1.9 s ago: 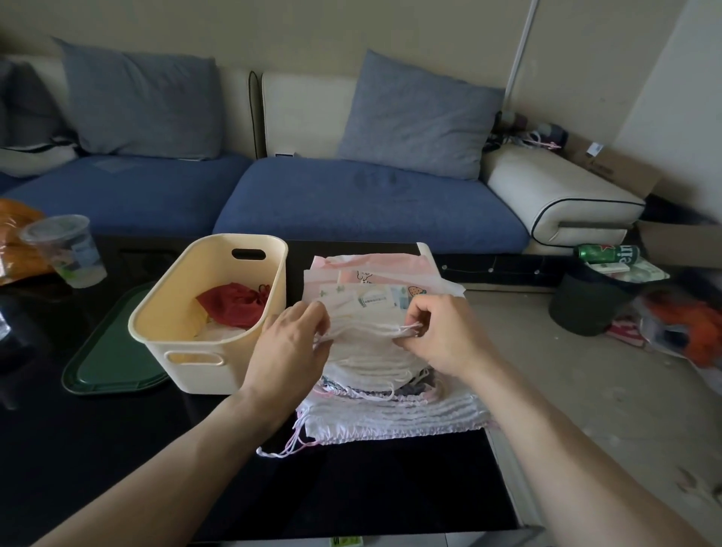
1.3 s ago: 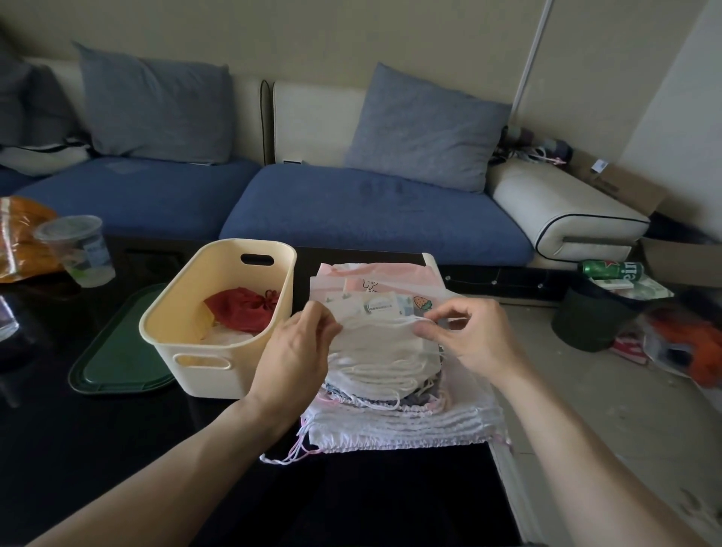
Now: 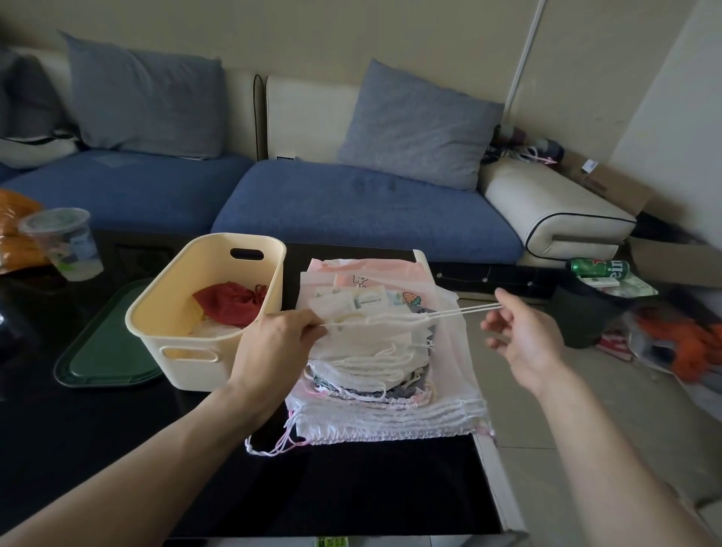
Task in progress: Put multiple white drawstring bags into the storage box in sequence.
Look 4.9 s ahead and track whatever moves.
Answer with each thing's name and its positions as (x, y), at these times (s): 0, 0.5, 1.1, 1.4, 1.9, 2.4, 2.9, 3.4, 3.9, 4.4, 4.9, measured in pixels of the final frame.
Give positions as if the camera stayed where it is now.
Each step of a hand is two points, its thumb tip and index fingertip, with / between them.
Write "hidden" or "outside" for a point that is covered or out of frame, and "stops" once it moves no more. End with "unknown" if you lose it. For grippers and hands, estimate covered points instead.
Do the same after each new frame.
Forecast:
small white drawstring bag: (370, 319) (371, 325) (371, 351) (374, 349) (364, 339) (353, 338) (350, 339) (365, 362) (359, 356) (378, 361) (375, 349)
left hand: (327, 325)/(321, 327) (306, 287)/(321, 308) (334, 312)/(306, 355) (336, 319)/(297, 346) (358, 296)/(367, 317) (353, 316)/(371, 291) (325, 327)/(336, 320) (369, 336)/(369, 299) (382, 345)/(357, 308) (379, 349)/(385, 342) (373, 359)/(380, 373)
right hand: (492, 292)/(504, 315) (458, 271)/(467, 300) (421, 314)/(450, 336) (435, 321)/(470, 340) (376, 322)/(375, 342) (338, 361)/(339, 374) (379, 318)/(363, 328) (361, 324)/(353, 347) (364, 309)/(351, 314) (376, 312)/(378, 315) (387, 300)/(396, 304)

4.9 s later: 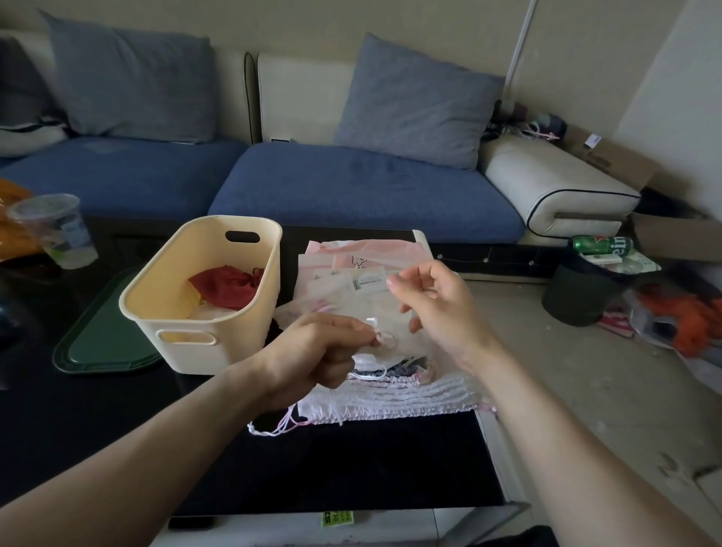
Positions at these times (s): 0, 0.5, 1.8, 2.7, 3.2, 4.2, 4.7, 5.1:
small white drawstring bag: (375, 327) (357, 327) (364, 323) (359, 316) (360, 317) (381, 333) (373, 346) (375, 348)
left hand: (372, 337)/(379, 351) (356, 310)/(354, 323) (360, 331)/(349, 349) (338, 294)/(347, 305) (327, 298)/(344, 304) (357, 321)/(361, 343) (356, 331)/(362, 354) (360, 323)/(355, 343)
right hand: (385, 277)/(395, 282) (358, 324)/(369, 334) (365, 355)/(368, 334) (370, 327)/(369, 331) (375, 315)/(380, 331) (394, 314)/(399, 320) (366, 338)/(372, 338) (364, 341)/(377, 340)

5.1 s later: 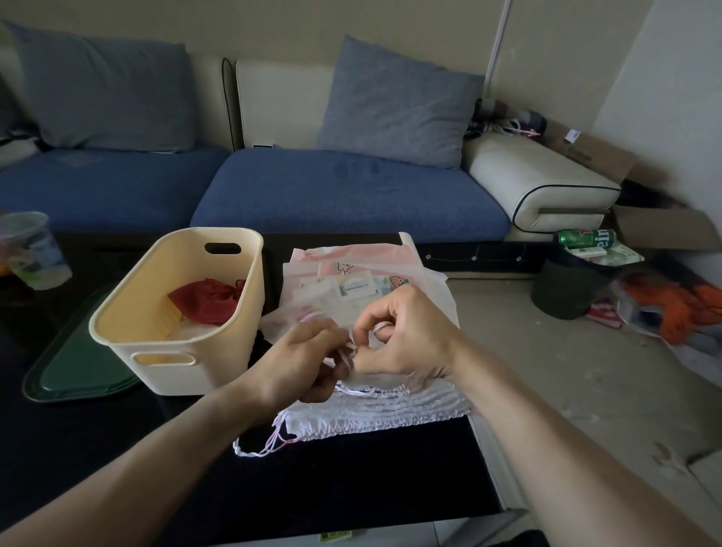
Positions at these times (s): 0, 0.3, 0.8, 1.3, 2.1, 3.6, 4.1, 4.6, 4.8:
small white drawstring bag: (361, 361) (369, 354) (351, 335) (351, 352) (343, 333) (342, 348) (347, 353) (344, 354) (330, 335)
left hand: (345, 334)/(340, 356) (348, 330)/(349, 331) (326, 307)/(334, 331) (339, 323)/(341, 331) (341, 313)/(344, 307) (343, 310)/(346, 307) (344, 321)/(348, 336) (329, 306)/(342, 323) (314, 295)/(320, 313)
right hand: (349, 355)/(363, 353) (354, 332)/(360, 334) (359, 330)/(358, 318) (337, 336)/(346, 335) (345, 328)/(357, 331) (329, 331)/(332, 307) (342, 332)/(352, 311) (331, 332)/(335, 321) (339, 343)/(354, 347)

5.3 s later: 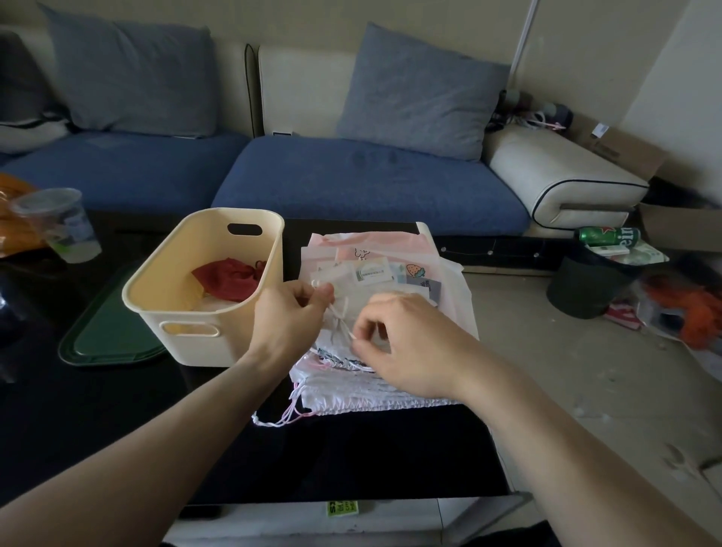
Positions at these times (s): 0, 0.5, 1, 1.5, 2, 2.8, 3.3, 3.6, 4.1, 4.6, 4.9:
small white drawstring bag: (343, 318) (338, 321) (387, 328) (360, 315) (370, 290) (227, 265) (233, 296) (215, 296) (206, 300) stops
small white drawstring bag: hidden hidden (298, 300) (298, 300) (298, 300) (298, 300) (298, 300) (298, 300) (298, 300) (329, 313) (326, 286)
left hand: (326, 280)/(328, 306) (325, 271)/(327, 295) (392, 294)/(375, 338) (339, 295)/(321, 290) (345, 285)/(340, 285) (195, 270)/(214, 264) (254, 289)/(261, 279) (253, 297)/(243, 288) (339, 324)/(345, 297) (326, 333)/(337, 323) (324, 291)/(322, 283)
right hand: (351, 342)/(363, 354) (353, 320)/(355, 329) (406, 267)/(399, 283) (364, 337)/(379, 271) (400, 261)/(397, 259) (350, 294)/(347, 285) (344, 295)/(343, 290) (343, 298)/(340, 299) (367, 334)/(365, 314) (363, 347)/(371, 333) (375, 295)/(389, 294)

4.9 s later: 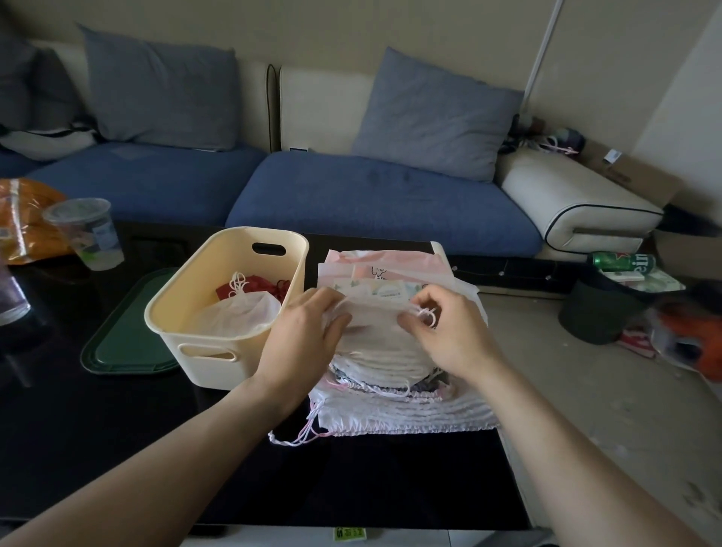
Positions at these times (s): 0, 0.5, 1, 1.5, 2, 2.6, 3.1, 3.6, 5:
small white drawstring bag: (375, 316) (391, 318) (388, 313) (397, 320) (416, 339) (417, 356) (412, 339) (426, 343) (423, 362)
left hand: (347, 311)/(345, 303) (342, 297)/(342, 331) (315, 276)/(323, 329) (329, 275)/(339, 303) (373, 320)/(341, 347) (362, 330)/(333, 355) (365, 295)/(345, 323) (375, 298)/(375, 285) (411, 372)/(398, 323)
right hand: (397, 316)/(410, 316) (441, 336)/(428, 329) (442, 312)/(443, 319) (488, 296)/(505, 317) (486, 277)/(499, 303) (444, 368)/(457, 380) (482, 297)/(495, 325) (396, 349)/(421, 372) (393, 361)/(426, 387)

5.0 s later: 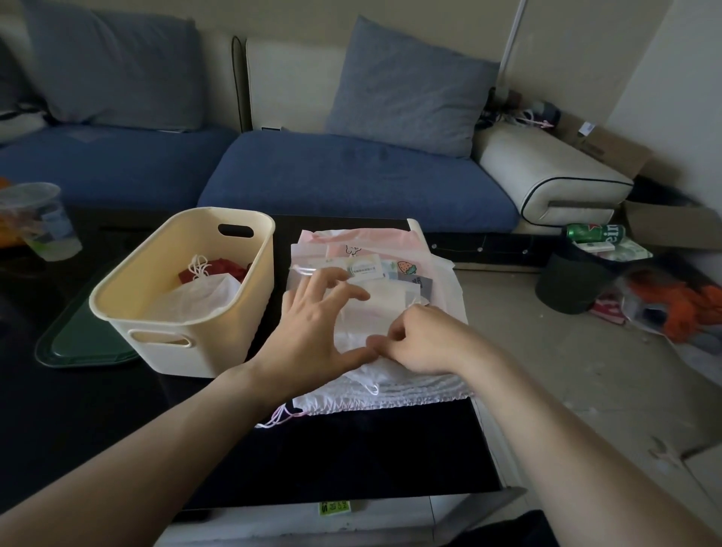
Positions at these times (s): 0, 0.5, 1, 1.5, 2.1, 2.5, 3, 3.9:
small white drawstring bag: (363, 327) (359, 337) (363, 347) (371, 352) (379, 353) (358, 355) stops
left hand: (381, 347)/(368, 299) (365, 337)/(341, 357) (362, 315)/(357, 314) (370, 323)/(373, 322) (373, 325)/(373, 322) (351, 341)/(352, 351) (346, 321)/(340, 339) (343, 315)/(339, 334)
right hand: (365, 337)/(398, 361) (358, 335)/(373, 356) (360, 327)/(363, 347) (362, 321)/(356, 333) (368, 316)/(369, 330) (359, 364)/(356, 323) (339, 334)/(351, 324) (341, 326)/(345, 322)

